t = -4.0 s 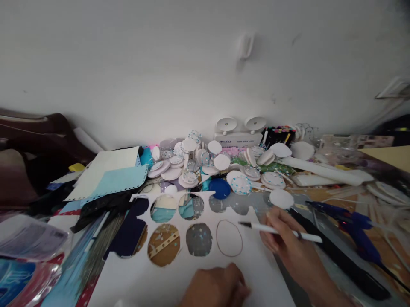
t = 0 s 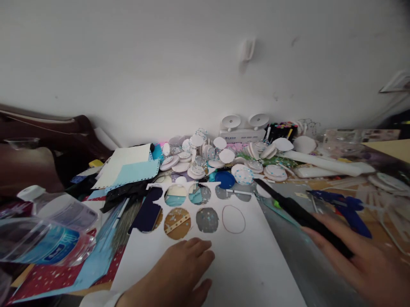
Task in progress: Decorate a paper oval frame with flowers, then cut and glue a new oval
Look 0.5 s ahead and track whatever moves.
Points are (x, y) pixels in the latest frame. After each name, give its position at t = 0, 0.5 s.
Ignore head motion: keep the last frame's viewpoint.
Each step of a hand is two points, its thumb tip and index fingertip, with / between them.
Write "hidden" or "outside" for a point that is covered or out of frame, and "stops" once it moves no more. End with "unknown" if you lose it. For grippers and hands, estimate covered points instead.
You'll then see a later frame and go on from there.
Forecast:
long black craft knife: (305, 218) (293, 223)
left hand: (206, 285)/(216, 265) outside/(212, 280)
right hand: (313, 230)/(302, 220) (300, 235)/(290, 225)

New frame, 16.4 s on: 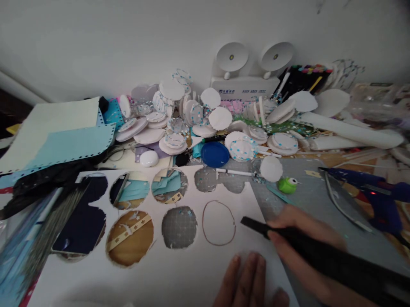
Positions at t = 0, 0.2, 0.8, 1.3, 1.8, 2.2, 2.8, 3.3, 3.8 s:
long black craft knife: (320, 254) (322, 259) (311, 264) (312, 194) (319, 207) (321, 213) (295, 195) (303, 203) (308, 228)
left hand: (277, 297)/(286, 283) (275, 295)/(280, 282) (277, 292)/(275, 270) (277, 298)/(280, 286) stops
right hand: (271, 228)/(276, 236) (271, 231)/(278, 244) (257, 233)/(266, 250) (253, 207)/(263, 216) (250, 216)/(264, 226) (251, 217)/(263, 231) (247, 215)/(259, 223) (243, 207)/(257, 221) (253, 231)/(255, 221)

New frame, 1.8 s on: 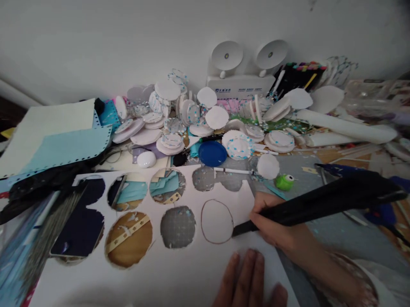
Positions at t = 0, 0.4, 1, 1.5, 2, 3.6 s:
long black craft knife: (314, 203) (316, 209) (290, 192) (298, 199) (304, 224) (300, 239)
left hand: (271, 291)/(277, 279) (276, 293)/(279, 281) (277, 294)/(278, 281) (275, 293)/(280, 281) (276, 295)/(279, 281) (275, 299)/(279, 281)
right hand: (247, 214)/(261, 223) (249, 215)/(260, 228) (245, 213)/(256, 221) (241, 205)/(254, 218) (250, 229)/(252, 219) (250, 246)/(260, 245)

